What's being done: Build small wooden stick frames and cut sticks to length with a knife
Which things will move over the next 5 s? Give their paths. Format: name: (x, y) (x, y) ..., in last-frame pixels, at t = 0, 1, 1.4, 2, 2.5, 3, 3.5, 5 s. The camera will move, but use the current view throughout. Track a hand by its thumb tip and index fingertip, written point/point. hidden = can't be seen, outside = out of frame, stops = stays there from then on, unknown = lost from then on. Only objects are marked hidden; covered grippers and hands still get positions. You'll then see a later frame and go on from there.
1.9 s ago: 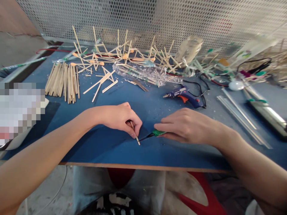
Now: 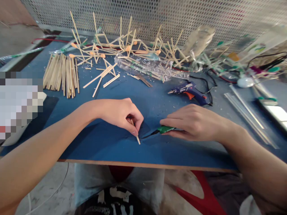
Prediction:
green utility knife: (165, 129) (162, 134) (162, 132) (158, 135) (161, 132) (157, 136) (159, 134) (162, 133)
right hand: (166, 131)/(164, 127) (164, 136)/(161, 134) (162, 134)/(161, 132) (161, 136)/(159, 132) (159, 137)/(158, 132) (160, 136)/(158, 131) (160, 135)/(158, 131) (161, 135)/(161, 132)

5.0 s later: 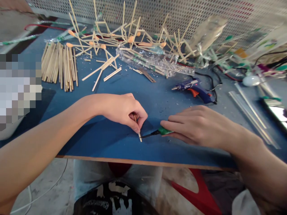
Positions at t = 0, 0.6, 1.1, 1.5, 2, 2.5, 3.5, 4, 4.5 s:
green utility knife: (165, 131) (162, 133) (163, 131) (164, 131) (162, 131) (160, 134) (238, 106) (226, 130) (227, 128)
right hand: (164, 133)/(163, 129) (164, 132)/(163, 130) (164, 132)/(164, 129) (164, 133)/(163, 129) (163, 132)/(164, 130) (161, 134)/(163, 131) (212, 116)/(213, 105) (211, 132)/(212, 135) (212, 133)/(214, 139)

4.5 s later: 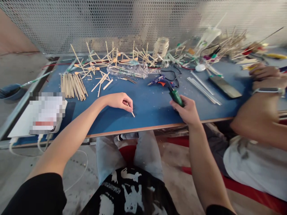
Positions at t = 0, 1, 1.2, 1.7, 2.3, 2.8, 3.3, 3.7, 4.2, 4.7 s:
green utility knife: (176, 97) (139, 81) (140, 92) (141, 94) (140, 97) (140, 100) (142, 98) (142, 99) (140, 100) (137, 102)
short wooden stick: (131, 110) (125, 105) stops
left hand: (132, 112)/(130, 111) (126, 107)/(124, 107) (126, 107)/(123, 107) (126, 107)/(123, 107) (126, 107)/(123, 107) (126, 107)/(123, 108) stops
right hand: (170, 102)/(174, 106) (142, 84)/(139, 87) (134, 94)/(141, 93) (133, 98)/(143, 95) (132, 98)/(143, 98) (132, 101)/(143, 100) (133, 100)/(143, 100) (133, 100)/(144, 100) (132, 101)/(143, 101) (136, 105)/(139, 102)

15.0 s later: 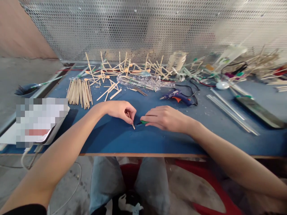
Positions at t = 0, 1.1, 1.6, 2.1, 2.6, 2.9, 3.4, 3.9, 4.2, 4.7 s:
green utility knife: (145, 122) (146, 118) (144, 120) (145, 119) (144, 121) (143, 121) (148, 118) (150, 116) (150, 117) (147, 118)

